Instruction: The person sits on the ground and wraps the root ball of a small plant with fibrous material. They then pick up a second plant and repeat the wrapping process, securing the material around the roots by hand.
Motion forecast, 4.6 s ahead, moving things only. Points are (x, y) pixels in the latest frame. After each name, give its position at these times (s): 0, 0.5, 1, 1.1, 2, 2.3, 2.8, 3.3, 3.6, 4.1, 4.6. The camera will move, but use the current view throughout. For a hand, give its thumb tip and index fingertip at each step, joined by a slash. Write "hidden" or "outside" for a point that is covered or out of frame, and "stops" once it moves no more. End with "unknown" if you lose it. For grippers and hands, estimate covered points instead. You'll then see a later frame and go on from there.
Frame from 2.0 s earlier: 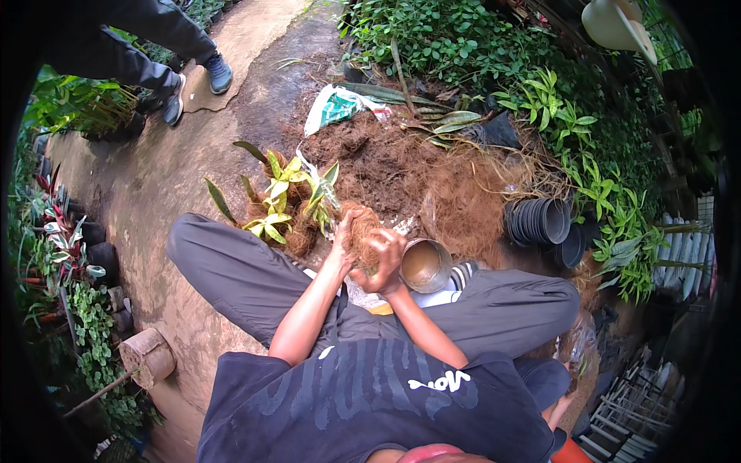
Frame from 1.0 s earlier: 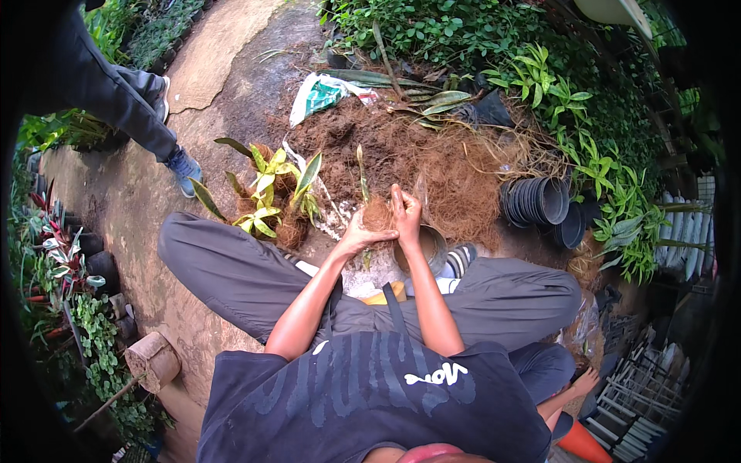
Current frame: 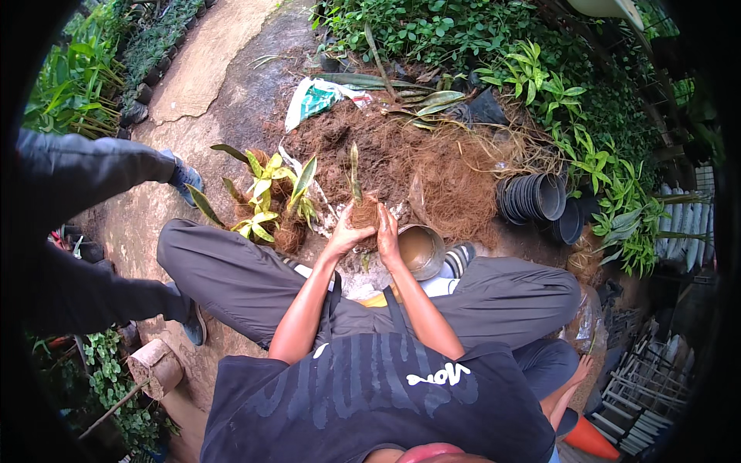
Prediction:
small snake plant with fiber-wrapped root ball: (364, 211) (378, 217) (372, 216) (370, 212) (351, 208) (368, 232) (366, 230) (361, 213) (357, 212) stops
left hand: (376, 228)/(370, 200) (327, 194)/(344, 187) (362, 210)/(355, 196) (378, 219)/(367, 201) (348, 221)/(355, 213) (361, 238)/(370, 222) (355, 238)/(366, 225) (368, 225)/(359, 202) (364, 218)/(355, 199) (354, 217)/(361, 211) (359, 219)/(352, 203)
right hand: (382, 209)/(372, 204) (392, 203)/(374, 199) (391, 205)/(376, 199) (394, 208)/(382, 201) (370, 213)/(366, 193) (382, 196)/(377, 191) (379, 199)/(388, 197) (381, 196)/(383, 190) (379, 195)/(378, 189) (371, 212)/(367, 196) (411, 194)/(412, 184)

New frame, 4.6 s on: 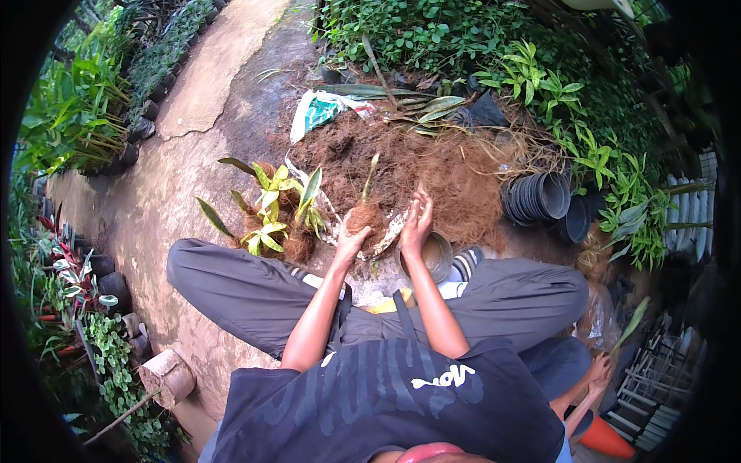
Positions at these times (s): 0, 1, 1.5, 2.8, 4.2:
small snake plant with fiber-wrapped root ball: (364, 219) (365, 210) (358, 210) (331, 204) (352, 225)
thin tan fiber strand: hidden hidden (452, 167) (420, 204) (439, 216)
left hand: (368, 227)/(361, 211) (368, 214)/(371, 208) (360, 214)/(363, 208) (319, 205)/(333, 188) (350, 233)/(360, 216)
right hand: (418, 200)/(419, 190) (448, 167)/(450, 166) (447, 180)/(454, 177) (457, 215)/(468, 215) (492, 214)/(497, 201)

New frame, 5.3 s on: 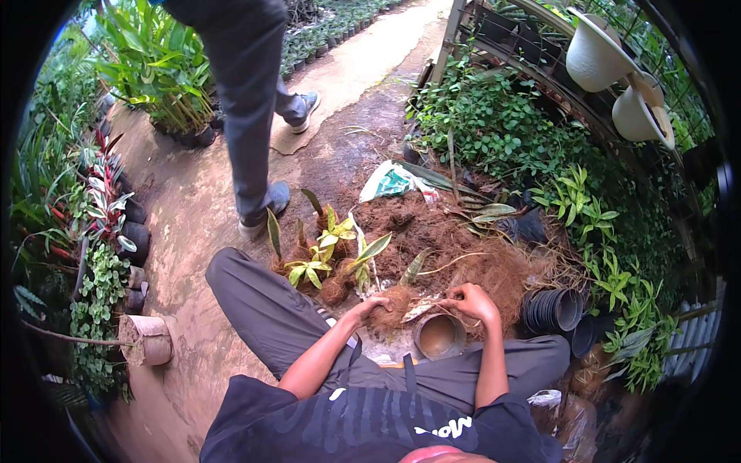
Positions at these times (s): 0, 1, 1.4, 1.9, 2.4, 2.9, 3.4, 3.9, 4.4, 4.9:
small snake plant with fiber-wrapped root ball: (393, 304) (380, 289) (380, 289) (387, 291) (388, 290) (385, 284) (403, 298) stops
thin tan fiber strand: (431, 302) (455, 289) (463, 284) (460, 281) (458, 280) (448, 282) (452, 301) stops
left hand: (388, 307)/(396, 301) (377, 287)/(385, 283) (377, 287)/(386, 282) (384, 293)/(392, 287) (386, 293)/(393, 287) (382, 285)/(393, 280) (402, 302)/(406, 290) (409, 309)/(401, 278) (410, 312)/(405, 279) (409, 314)/(403, 287)
right hand: (444, 303)/(452, 303) (496, 287)/(499, 299) (509, 280)/(505, 283) (528, 264)/(523, 267) (517, 264)/(517, 252) (491, 264)/(493, 257) (410, 290)/(410, 287) (412, 292)/(415, 292) stops

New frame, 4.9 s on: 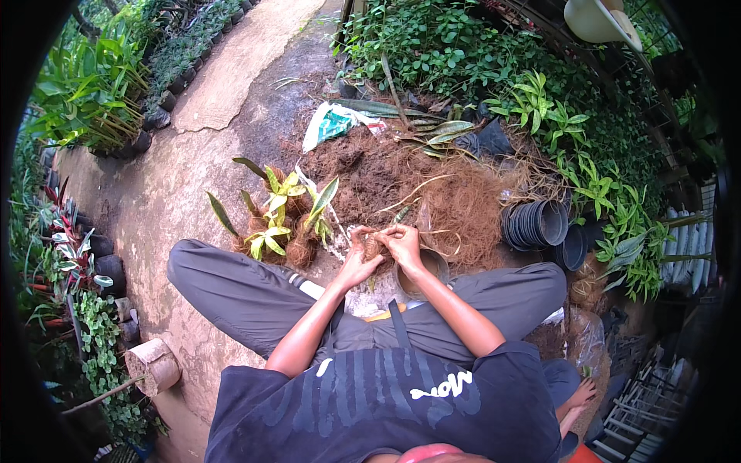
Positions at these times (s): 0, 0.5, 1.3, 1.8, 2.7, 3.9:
small snake plant with fiber-wrapped root ball: (369, 244) (369, 245) (358, 234) (363, 250) (363, 252) (361, 239)
thin tan fiber strand: (426, 235) (426, 234) (380, 226) (391, 238) (385, 241) (384, 229)
left hand: (381, 258)/(367, 231) (379, 255)/(368, 232) (355, 238)/(346, 222) (354, 255)/(367, 231) (368, 258)/(366, 244) (362, 244)/(363, 230)
right hand: (377, 236)/(381, 236) (377, 235)/(380, 235) (390, 229)/(390, 229) (390, 244)/(391, 244) (380, 246)/(378, 245) (403, 231)/(417, 220)

